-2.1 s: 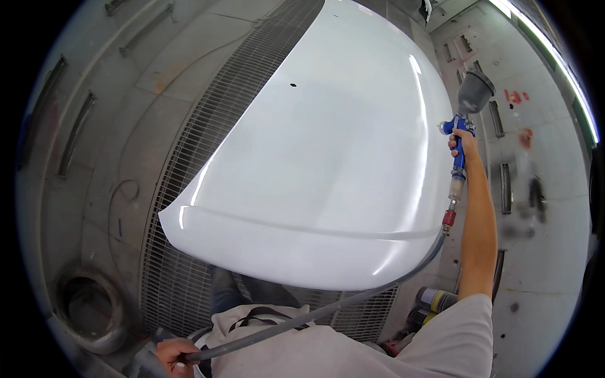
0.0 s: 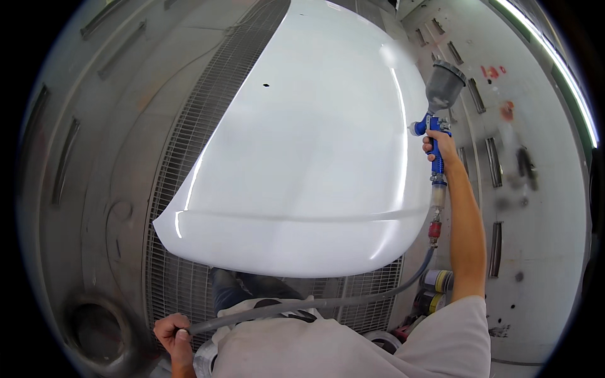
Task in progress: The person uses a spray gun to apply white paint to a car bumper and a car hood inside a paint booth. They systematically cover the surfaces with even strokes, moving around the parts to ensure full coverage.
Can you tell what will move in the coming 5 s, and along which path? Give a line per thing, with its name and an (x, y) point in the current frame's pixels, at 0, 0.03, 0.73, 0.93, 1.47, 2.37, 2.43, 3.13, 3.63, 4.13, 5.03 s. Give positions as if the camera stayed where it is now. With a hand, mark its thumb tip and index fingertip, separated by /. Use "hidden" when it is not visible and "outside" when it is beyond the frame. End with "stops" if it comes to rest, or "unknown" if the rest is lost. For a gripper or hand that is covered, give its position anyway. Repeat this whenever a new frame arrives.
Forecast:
blue spray gun with gray cup: (435, 126) (437, 128) (391, 103) (332, 80) (329, 100) (464, 176) (462, 176) (302, 124) (290, 137) (434, 187) (371, 189)
gray air hose with red coupler: (326, 303) (326, 303) (274, 314) (239, 308) (253, 325) (331, 327) (330, 329) (238, 342) (246, 350) (326, 352) (282, 360)
left hand: (185, 329)/(186, 330) (189, 329)/(188, 329) (152, 324)/(149, 336) (130, 320)/(134, 333) (145, 335)/(147, 348) (223, 348)/(220, 361) (217, 348)/(214, 361) (144, 354)/(150, 364) (150, 360)/(157, 371) (220, 364)/(217, 377) (184, 372)/outside
right hand: (428, 130)/(429, 138) (431, 133)/(432, 139) (381, 110)/(385, 122) (320, 88)/(324, 101) (318, 111)/(323, 119) (455, 179)/(455, 184) (450, 180)/(451, 185) (291, 137)/(295, 142) (281, 151)/(288, 158) (423, 194)/(424, 197) (363, 198)/(363, 201)

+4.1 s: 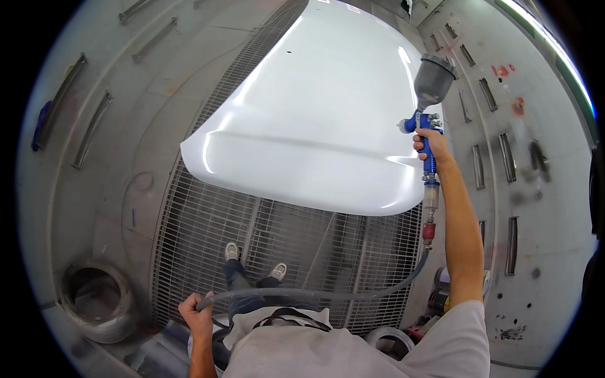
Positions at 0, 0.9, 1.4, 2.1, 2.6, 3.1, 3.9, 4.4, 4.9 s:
blue spray gun with gray cup: (424, 123) (362, 107) (245, 81) (326, 116) (437, 157) (466, 185) (331, 151) (201, 147) (264, 178)
gray air hose with red coupler: (326, 296) (278, 302) (226, 301) (272, 315) (328, 318) (349, 317) (243, 318) (191, 322) (219, 333)
left hand: (209, 294)/(202, 310) (170, 306)/(172, 316) (143, 324)/(149, 333) (166, 312)/(167, 325) (221, 305)/(211, 319) (253, 308)/(240, 319) (155, 313)/(158, 323) (125, 322)/(131, 331) (139, 312)/(142, 322)
right hand: (415, 129)/(418, 133) (356, 115)/(357, 119) (238, 92)/(242, 95) (322, 125)/(325, 130) (430, 164)/(430, 167) (459, 191)/(459, 196) (324, 162)/(325, 167) (196, 163)/(199, 169) (259, 192)/(261, 198)

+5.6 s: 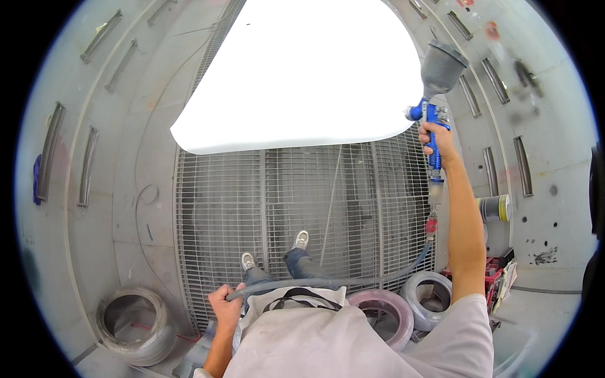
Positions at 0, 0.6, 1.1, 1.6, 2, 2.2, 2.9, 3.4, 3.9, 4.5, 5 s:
blue spray gun with gray cup: (428, 113) (399, 130) (197, 163) (228, 183) (339, 181) (375, 173) (449, 131) (459, 81) (448, 98) (465, 60) (483, 74)
gray air hose with red coupler: (336, 283) (308, 290) (211, 289) (218, 284) (297, 274) (334, 266) (428, 215) (439, 170) (455, 193) (441, 157) (431, 137)
left hand: (242, 286)/(232, 302) (219, 285)/(212, 301) (165, 307)/(165, 317) (185, 300)/(182, 309) (250, 277)/(243, 290) (285, 267)/(276, 281) (388, 213)/(381, 223) (415, 191)/(415, 200) (427, 206)/(434, 219) (421, 179)/(425, 187) (423, 159)/(421, 165)
right hand: (423, 122)/(424, 129) (392, 145)/(395, 150) (203, 189)/(204, 159) (242, 214)/(240, 178) (341, 203)/(350, 172) (376, 193)/(382, 165) (449, 140)/(446, 125) (460, 94)/(458, 80) (452, 106)/(452, 111) (468, 67)/(461, 62) (484, 75)/(479, 73)

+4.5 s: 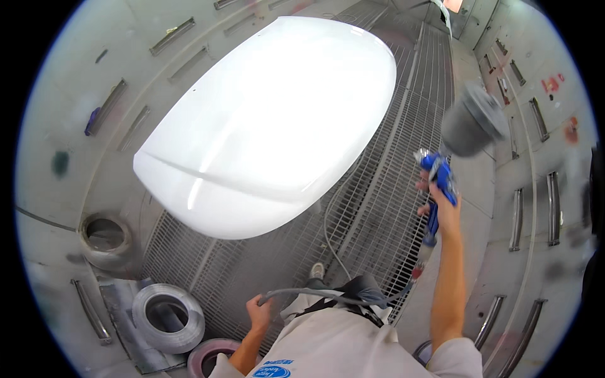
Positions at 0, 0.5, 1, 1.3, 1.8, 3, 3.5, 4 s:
blue spray gun with gray cup: (438, 168) (511, 200) (529, 159) (540, 121) (542, 89) (501, 29) (472, 11) outside
gray air hose with red coupler: (336, 295) (371, 264) (453, 214) (496, 163) (507, 117) (487, 54) (463, 33) (437, 20)
left hand: (270, 297)/(266, 306) (318, 282)/(316, 287) (443, 223)/(437, 218) (506, 166)/(503, 157) (515, 118)/(511, 115) (491, 54)/(492, 58) (468, 33)/(465, 34) (439, 20)/(437, 21)
right hand: (434, 184)/(433, 170) (511, 204)/(507, 197) (529, 163)/(524, 155) (543, 127)/(535, 117) (542, 95)/(540, 96) (501, 33)/(498, 30) (471, 13)/(473, 16) (453, 1)/(453, 2)

